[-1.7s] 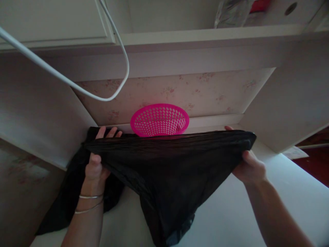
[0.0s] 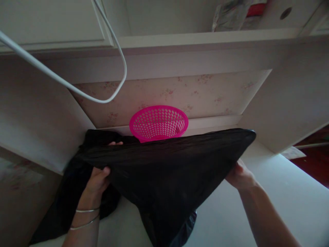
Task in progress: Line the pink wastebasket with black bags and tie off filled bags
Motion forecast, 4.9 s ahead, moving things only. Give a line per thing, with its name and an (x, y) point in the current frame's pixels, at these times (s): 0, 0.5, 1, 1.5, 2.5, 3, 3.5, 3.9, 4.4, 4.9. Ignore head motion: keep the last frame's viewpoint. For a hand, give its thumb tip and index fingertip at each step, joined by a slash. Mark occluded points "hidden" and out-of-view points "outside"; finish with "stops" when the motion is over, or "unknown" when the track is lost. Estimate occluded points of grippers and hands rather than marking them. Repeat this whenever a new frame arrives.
filled black trash bag: (167, 182) (171, 197) (172, 206) (171, 214) (174, 223) (176, 216) (173, 211) (171, 218) (171, 215) (173, 216)
left hand: (102, 162)/(108, 142) (122, 148)/(126, 152) (164, 160)/(156, 151) (171, 174)/(168, 161) (176, 182)/(179, 173) (172, 171)/(179, 166) (169, 164)/(176, 159) (169, 167)/(176, 167) (170, 183)/(179, 174) (174, 194)/(186, 186)
right hand: (241, 167)/(216, 145) (217, 148)/(210, 158) (184, 165)/(177, 189) (169, 184)/(177, 182) (178, 187)/(162, 175) (185, 159)/(181, 163) (190, 150)/(185, 150) (168, 200)/(168, 198) (179, 176)/(170, 169) (182, 179)/(174, 168)

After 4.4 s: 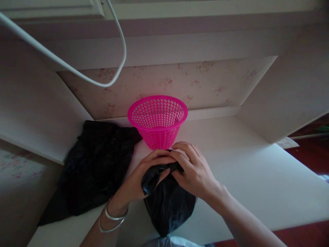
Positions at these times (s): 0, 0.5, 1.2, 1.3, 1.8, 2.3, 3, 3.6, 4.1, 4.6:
filled black trash bag: (169, 199) (171, 200) (175, 193) (176, 194) (176, 194) (176, 201) (169, 206) (218, 165) (235, 148) (230, 146)
left hand: (169, 170)/(178, 161) (173, 181)/(184, 172) (160, 186)/(171, 172) (159, 196)/(169, 181) (161, 197)/(160, 200) (173, 158)/(175, 160) (175, 156)/(176, 159) (166, 174)/(169, 174) (169, 182)/(169, 188) (159, 180)/(159, 186)
right hand: (177, 164)/(169, 158) (181, 167)/(172, 156) (177, 156)/(170, 155) (176, 151)/(171, 151) (179, 144)/(174, 143) (176, 162)/(176, 160) (160, 173)/(163, 177) (221, 141)/(219, 147) (231, 127)/(231, 129) (223, 132)/(224, 125)

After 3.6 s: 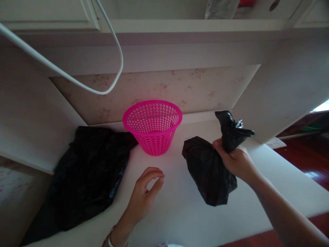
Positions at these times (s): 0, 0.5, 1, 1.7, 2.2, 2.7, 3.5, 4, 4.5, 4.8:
filled black trash bag: (211, 168) (227, 150) (222, 148) (231, 156) stops
pink plastic wastebasket: (153, 127) (153, 127) (153, 127) (153, 127) (154, 128) (167, 139) (178, 159) stops
empty black bin liner: (85, 178) (85, 178) (85, 178) (88, 176) (102, 181) (111, 173) (68, 148) (128, 85) (162, 101) (165, 119)
left hand: (162, 179)/(165, 179) (165, 187)/(166, 193) (155, 186)/(156, 192) (74, 169)/(65, 169) (90, 186)/(88, 187) (119, 167)/(100, 159) (72, 132)/(64, 123) (167, 109)/(160, 106) (149, 145)/(154, 129) (99, 101)/(122, 109)
right hand: (214, 143)/(213, 150) (223, 129)/(224, 131) (216, 135)/(217, 127) (194, 147)/(195, 133) (172, 134)/(170, 130) (193, 155)/(188, 151) (195, 148)/(190, 139) (184, 113)/(178, 86) (196, 130)/(196, 134) (202, 133)/(199, 144)

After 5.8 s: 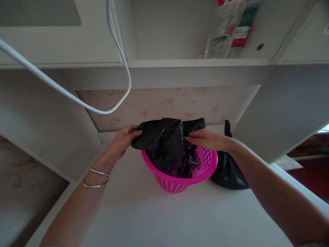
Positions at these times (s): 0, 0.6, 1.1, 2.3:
empty black bin liner: (170, 145) (171, 143) (174, 144) (177, 152)
left hand: (145, 131)/(143, 129) (137, 129)/(138, 130) (141, 140)/(135, 132) (150, 136)/(149, 135)
right hand: (182, 140)/(195, 147) (207, 150)/(204, 149) (208, 143)/(198, 136) (213, 136)/(211, 134)

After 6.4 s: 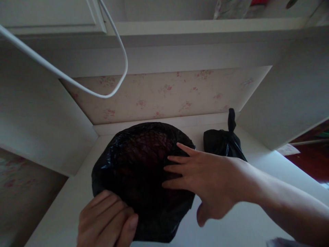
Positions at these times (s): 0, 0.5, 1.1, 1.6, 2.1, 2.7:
pink plastic wastebasket: (145, 180) (156, 176) (160, 172) (165, 174) (166, 170) (164, 172)
empty black bin liner: (144, 178) (155, 174) (160, 169) (165, 171) (166, 167) (164, 169)
left hand: (133, 207)/(133, 225) (116, 181)/(118, 193) (164, 217)/(163, 197) (160, 223)/(143, 207) (161, 212)/(160, 194) (134, 181)/(136, 190)
right hand: (202, 231)/(165, 186) outside/(175, 215) (181, 218)/(184, 209) (210, 246)/(194, 206) (172, 232)/(176, 211) (183, 185)/(192, 183)

